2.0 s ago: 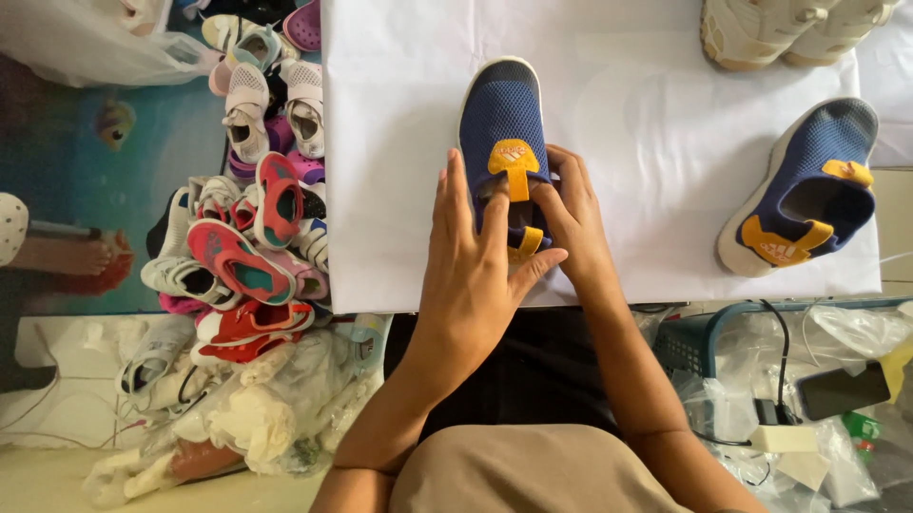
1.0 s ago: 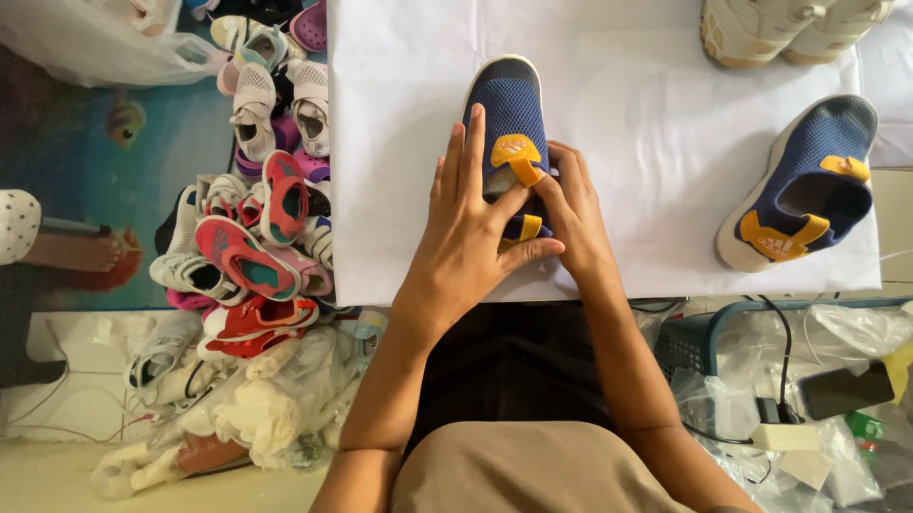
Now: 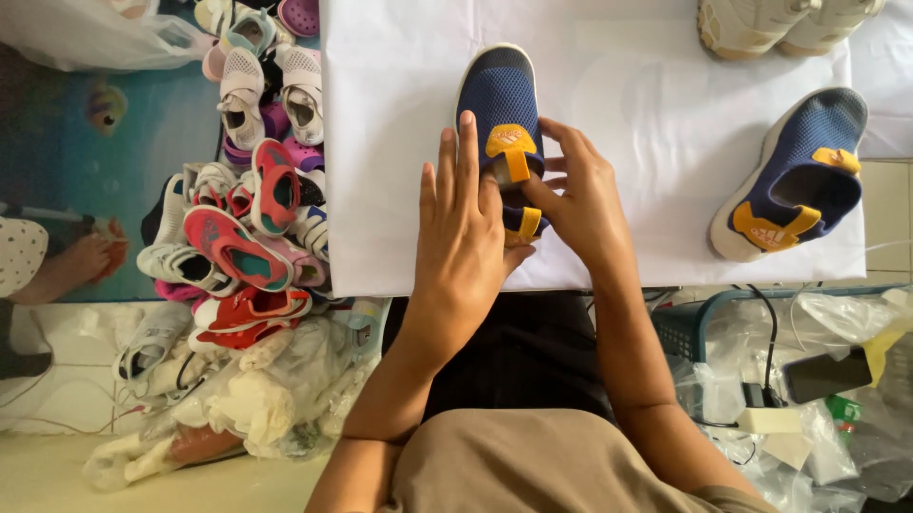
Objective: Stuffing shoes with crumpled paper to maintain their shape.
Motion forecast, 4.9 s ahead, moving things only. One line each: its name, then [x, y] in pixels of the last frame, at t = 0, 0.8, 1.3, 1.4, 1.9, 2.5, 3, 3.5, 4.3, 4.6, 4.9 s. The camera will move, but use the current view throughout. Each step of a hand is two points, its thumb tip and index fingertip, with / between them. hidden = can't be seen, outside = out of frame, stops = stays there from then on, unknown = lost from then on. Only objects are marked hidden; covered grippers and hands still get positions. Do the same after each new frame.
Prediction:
blue mesh shoe with yellow tabs: [504, 141] [503, 137] [505, 138] [502, 143] [510, 164] stops
left hand: [538, 244]/[485, 176] [541, 243]/[480, 167] [552, 251]/[495, 162] [549, 250]/[493, 171] [587, 230]/[529, 179] [576, 237]/[542, 190] [569, 225]/[534, 186] [569, 227]/[490, 185] [565, 245]/[512, 183] [564, 241]/[529, 190] [574, 236]/[537, 186]
right hand: [529, 186]/[535, 125] [520, 174]/[539, 105] [522, 171]/[536, 113] [522, 191]/[533, 131] [539, 213]/[540, 154] [544, 214]/[540, 143] [552, 194]/[541, 147] [540, 197]/[546, 145] [544, 195]/[543, 146] stops

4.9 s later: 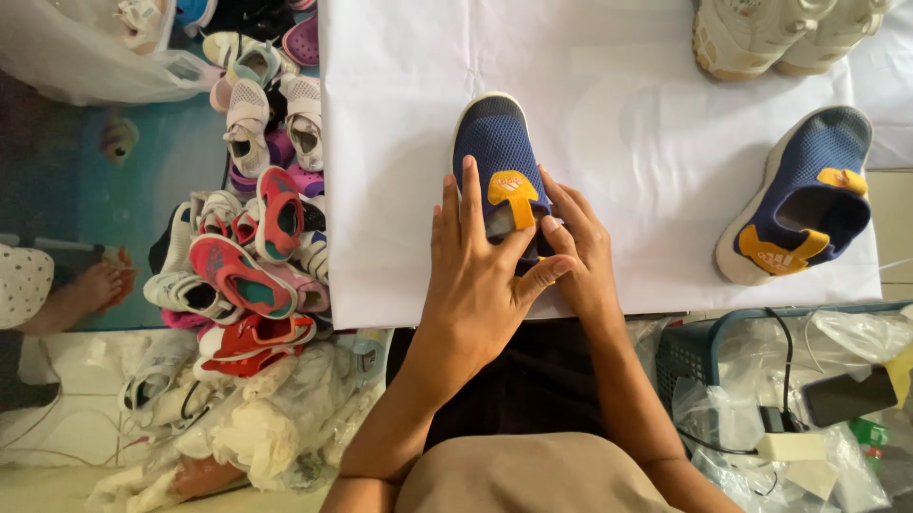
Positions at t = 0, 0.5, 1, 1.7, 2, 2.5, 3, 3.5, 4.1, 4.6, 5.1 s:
crumpled stuffing paper: [502, 222] [524, 225] [519, 220] [516, 219] hidden hidden hidden hidden hidden hidden hidden
left hand: [574, 265]/[537, 213] [572, 274]/[501, 216] [570, 272]/[496, 210] [559, 262]/[508, 220] [559, 271]/[507, 228] [557, 259]/[504, 242] [566, 254]/[484, 240] [563, 250]/[492, 239] [593, 263]/[506, 209] [618, 259]/[536, 205] [587, 273]/[532, 251]
right hand: [546, 223]/[539, 175] [542, 230]/[537, 182] [551, 235]/[555, 208] [545, 248]/[536, 207] [506, 253]/[527, 210] [503, 247]/[528, 221] [505, 251]/[539, 225] [505, 249]/[532, 220] [531, 241]/[518, 230] [546, 229]/[551, 173] [523, 256]/[500, 232]

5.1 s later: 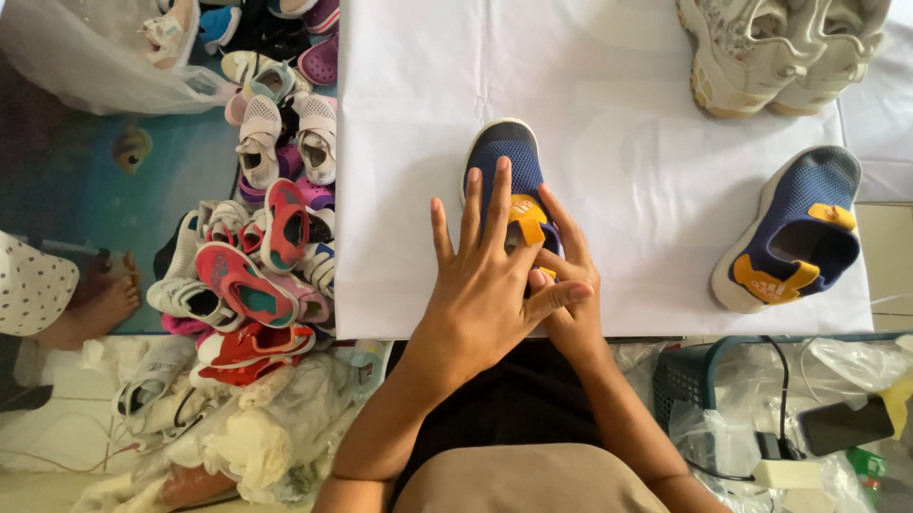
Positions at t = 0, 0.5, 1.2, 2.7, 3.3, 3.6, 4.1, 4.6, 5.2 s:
left hand: [586, 291]/[533, 269] [598, 269]/[532, 217] [584, 290]/[490, 253] [585, 302]/[488, 251] [585, 294]/[491, 258] [588, 304]/[504, 243] [580, 298]/[503, 255] [559, 307]/[501, 249] [552, 304]/[506, 231]
right hand: [525, 273]/[503, 250] [541, 264]/[540, 209] [530, 282]/[550, 238] [519, 282]/[543, 233] [548, 281]/[554, 252] [516, 284]/[551, 255] [512, 286]/[525, 254] [495, 284]/[513, 268] [484, 291]/[563, 242]

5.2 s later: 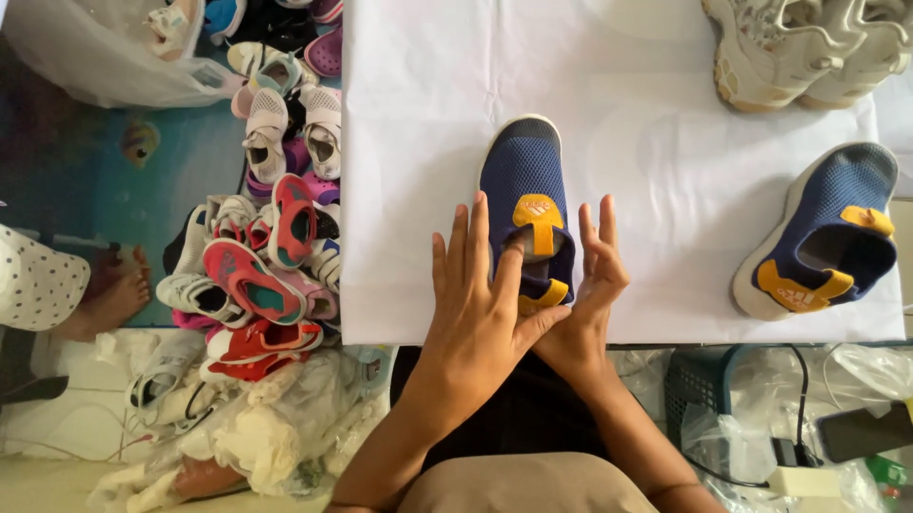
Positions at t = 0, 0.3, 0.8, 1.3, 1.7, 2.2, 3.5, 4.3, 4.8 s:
left hand: [570, 311]/[522, 236] [571, 308]/[543, 270] [576, 314]/[540, 258] [586, 322]/[536, 241] [607, 294]/[517, 227] [607, 246]/[541, 174] [588, 321]/[523, 285] [584, 286]/[516, 276] [590, 290]/[548, 248]
right hand: [499, 297]/[582, 248] [495, 305]/[593, 207] [500, 305]/[574, 212] [499, 303]/[580, 214] [512, 283]/[572, 207] [486, 320]/[559, 207] [493, 304]/[569, 202] [496, 293]/[573, 201] [494, 301]/[572, 205]

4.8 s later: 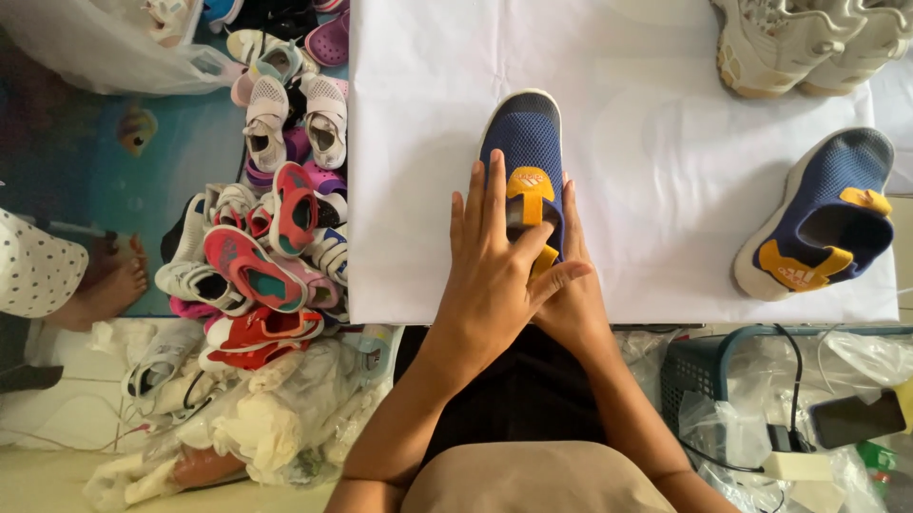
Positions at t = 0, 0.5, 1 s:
left hand: [590, 268]/[548, 229] [593, 262]/[554, 230] [595, 263]/[498, 211]

